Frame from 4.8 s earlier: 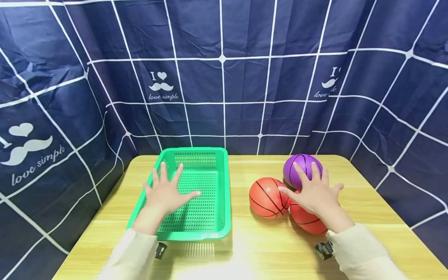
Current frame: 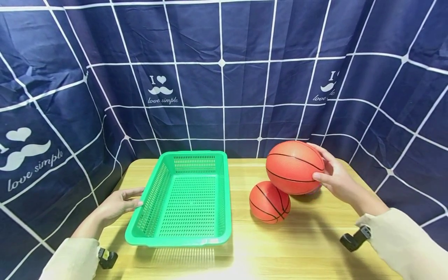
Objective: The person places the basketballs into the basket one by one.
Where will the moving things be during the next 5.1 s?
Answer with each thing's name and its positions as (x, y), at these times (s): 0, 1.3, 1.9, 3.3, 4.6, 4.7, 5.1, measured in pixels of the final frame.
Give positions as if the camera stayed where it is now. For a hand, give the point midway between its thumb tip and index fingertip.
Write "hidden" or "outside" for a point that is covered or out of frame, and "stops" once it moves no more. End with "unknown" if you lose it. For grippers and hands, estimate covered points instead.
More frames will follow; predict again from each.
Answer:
orange basketball: (295, 167) (213, 150) (187, 154) (183, 175) stops
right hand: (317, 159) (229, 140) (200, 144) (191, 164) (194, 157) (195, 155) (211, 147)

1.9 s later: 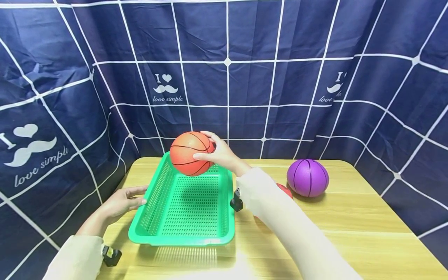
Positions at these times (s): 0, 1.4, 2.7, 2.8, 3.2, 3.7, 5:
orange basketball: (192, 153) (187, 174) stops
right hand: (204, 144) (194, 163) (198, 157) (199, 154) (216, 146) (246, 145) (313, 159)

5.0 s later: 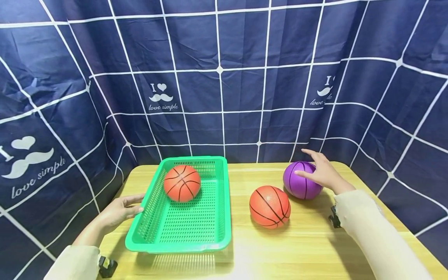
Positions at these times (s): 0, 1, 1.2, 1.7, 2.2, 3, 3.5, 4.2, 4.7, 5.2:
purple basketball: (303, 180) (303, 179) (302, 175) (297, 152) (278, 137) (229, 138) (199, 162) (171, 200) (167, 214) (166, 220)
right hand: (307, 162) (314, 176) (314, 171) (310, 148) (291, 133) (242, 133) (212, 157) (178, 194) (170, 208) (168, 216)

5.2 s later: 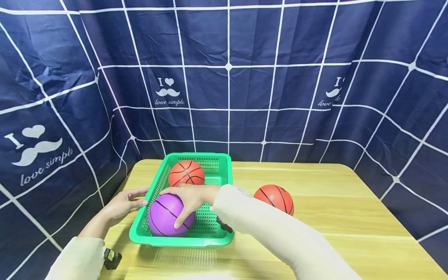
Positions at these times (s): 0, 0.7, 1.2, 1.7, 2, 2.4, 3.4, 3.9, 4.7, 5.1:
orange basketball: (274, 203) (274, 203) (274, 203) (274, 203) (274, 203) (274, 203) (273, 206) (275, 205) (252, 170) (228, 170)
right hand: (172, 211) (172, 203) (191, 180) (226, 158) (243, 157) (262, 163) (284, 198) (285, 196) (263, 164) (239, 162)

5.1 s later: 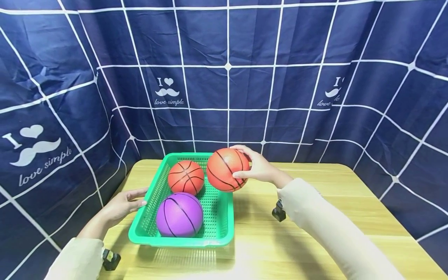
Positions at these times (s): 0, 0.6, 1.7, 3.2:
orange basketball: (227, 170) (212, 179) (203, 182) (206, 186)
right hand: (239, 162) (220, 171) (212, 177) (232, 169)

